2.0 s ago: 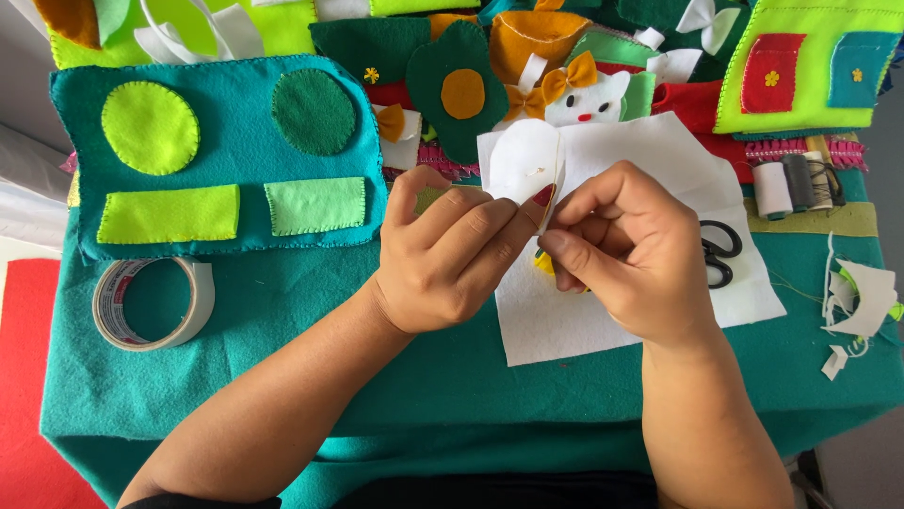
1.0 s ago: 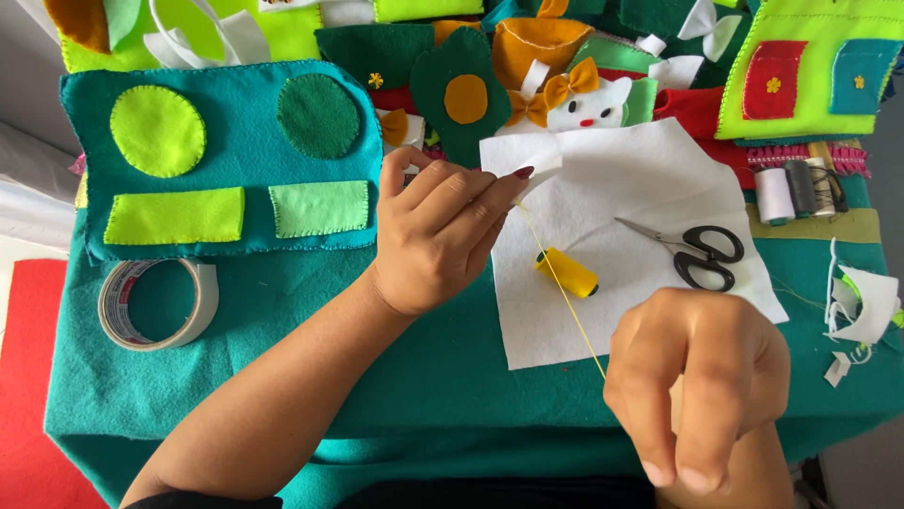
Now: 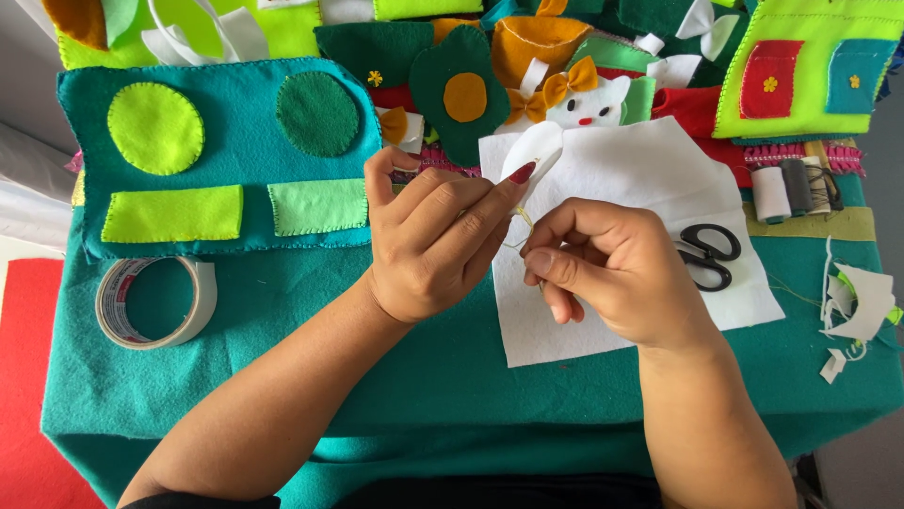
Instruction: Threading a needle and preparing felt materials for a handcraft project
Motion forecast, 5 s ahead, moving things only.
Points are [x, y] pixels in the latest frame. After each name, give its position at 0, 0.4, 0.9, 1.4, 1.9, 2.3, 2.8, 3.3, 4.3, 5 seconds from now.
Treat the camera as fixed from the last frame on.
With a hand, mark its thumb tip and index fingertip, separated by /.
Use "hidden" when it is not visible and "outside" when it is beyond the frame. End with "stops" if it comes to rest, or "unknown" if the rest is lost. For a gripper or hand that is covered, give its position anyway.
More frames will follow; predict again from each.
small white felt cutout: [533, 156] [532, 159] [532, 167] [546, 202] [541, 189] [530, 179] [521, 172] [566, 177] [579, 186] [583, 192]
sewing needle with yellow thread: [525, 243] [530, 235] [545, 226] [548, 230] [704, 232] [819, 365] [724, 473] [538, 214] [531, 216] [529, 227]
left hand: [514, 191]/[523, 176] [513, 201]/[528, 186] [520, 202]/[525, 198] [523, 214]/[528, 197] [510, 191]/[519, 183] [490, 174]/[508, 166] [485, 164]/[499, 148] [522, 208]/[534, 179] [519, 210]/[535, 182] [521, 215]/[534, 188]
right hand: [528, 256]/[531, 260] [531, 246]/[540, 251] [555, 234]/[554, 220] [560, 237]/[555, 224] [709, 229]/[717, 221] [840, 349]/[850, 357] [844, 470]/[831, 475] [549, 220]/[545, 208] [541, 227]/[535, 215] [542, 234]/[537, 226]

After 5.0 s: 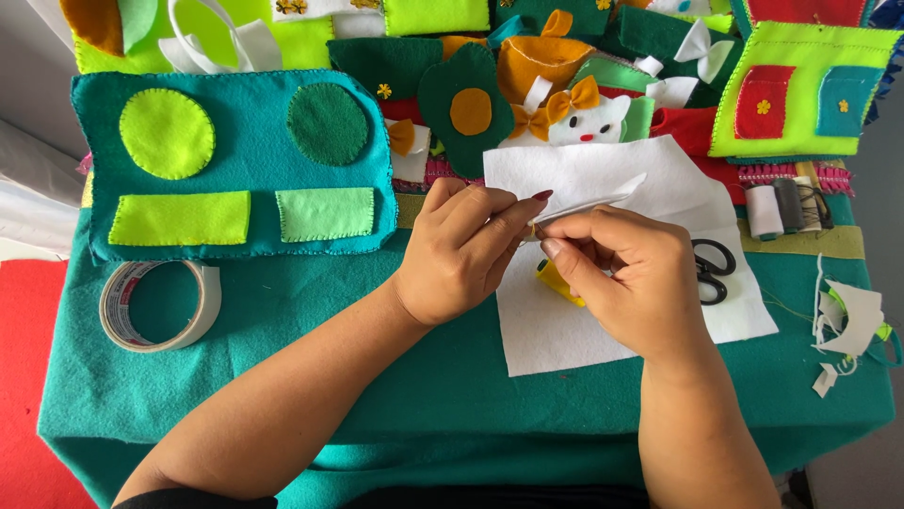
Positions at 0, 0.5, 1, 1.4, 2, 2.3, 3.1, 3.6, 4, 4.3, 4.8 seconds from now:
small white felt cutout: [588, 202] [593, 198] [594, 183] [546, 254] [550, 231] [546, 226] [534, 222] [536, 219] [537, 224] [535, 229] [528, 234]
sewing needle with yellow thread: [535, 235] [537, 235] [550, 229] [556, 240] [813, 204] [873, 204] [521, 243] [533, 228] [623, 242] [839, 234] [869, 229]
left hand: [528, 223]/[541, 197] [529, 215]/[545, 197] [534, 218]/[545, 208] [542, 232]/[544, 231] [522, 217]/[530, 206] [513, 210]/[525, 202] [508, 212]/[521, 207] [517, 215]/[528, 205] [517, 214]/[530, 205] [518, 214]/[529, 207] [516, 210]/[518, 208]
right hand: [548, 241]/[543, 233] [548, 244]/[545, 249] [552, 233]/[562, 230] [571, 232]/[563, 235] [772, 197]/[794, 199] [864, 203]/[860, 196] [539, 241]/[532, 240] [535, 254]/[534, 239] [643, 235]/[617, 233] [844, 234]/[815, 212] outside/[901, 278]

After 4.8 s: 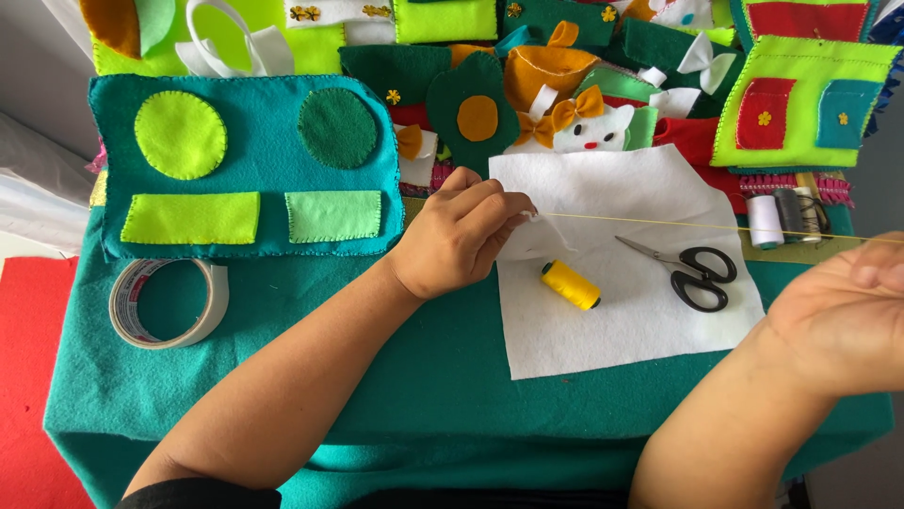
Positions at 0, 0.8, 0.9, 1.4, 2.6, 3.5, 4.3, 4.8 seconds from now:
small white felt cutout: [534, 238] [579, 206] [584, 200] [585, 195] [595, 233] [558, 229] [573, 212] [549, 238]
sewing needle with yellow thread: [869, 239] [552, 231] [552, 230] [546, 228] [560, 236] [882, 199] [554, 234] [552, 231]
left hand: [522, 215]/[524, 213] [527, 214]/[530, 203] [532, 219]/[533, 206] [535, 219]/[544, 202] [544, 235]/[549, 232] [527, 210]/[535, 214] [530, 216]/[541, 212] [540, 233]/[541, 223]
right hand: outside/[900, 287] [548, 250]/[539, 243] [548, 247]/[539, 237] [546, 241]/[538, 230] [573, 227]/[568, 214] outside/[879, 203] [569, 232]/[556, 228] [547, 247]/[563, 233]

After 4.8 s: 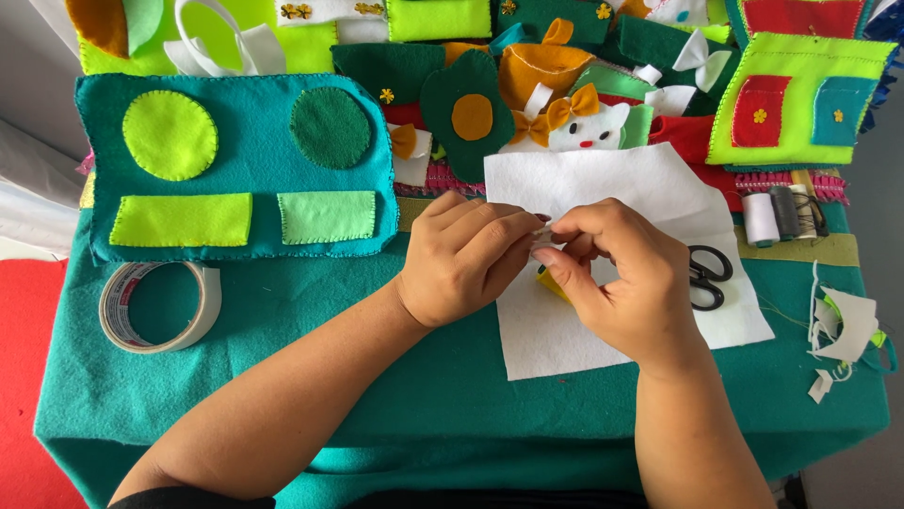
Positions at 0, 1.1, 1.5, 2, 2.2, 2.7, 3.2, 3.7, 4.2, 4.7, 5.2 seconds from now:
small white felt cutout: [544, 238] [562, 232] [561, 225] [562, 229] [563, 222] [592, 212] [589, 201] [551, 250] [545, 235] [548, 232] [553, 221]
sewing needle with yellow thread: [547, 230] [839, 371] [836, 475] [571, 270] [544, 241] [544, 244] [542, 240] [553, 238] [555, 228] [551, 238] [548, 253]
left hand: [535, 233]/[535, 223] [528, 225]/[540, 213] [525, 220]/[535, 210] [532, 223]/[550, 205] [536, 232]/[555, 216] [541, 243]/[556, 221] [536, 236]/[550, 220] [544, 246]/[558, 240] [531, 233]/[548, 215] [535, 232]/[554, 215] [526, 220]/[542, 208]
right hand: [542, 247]/[558, 233] [849, 384]/[857, 383] [876, 462]/outside [584, 275]/[577, 270] [552, 262]/[548, 262] [545, 264]/[542, 265] [541, 253]/[546, 250] [571, 237]/[563, 237] [569, 224]/[564, 225] [565, 232]/[560, 233] [546, 260]/[550, 253]

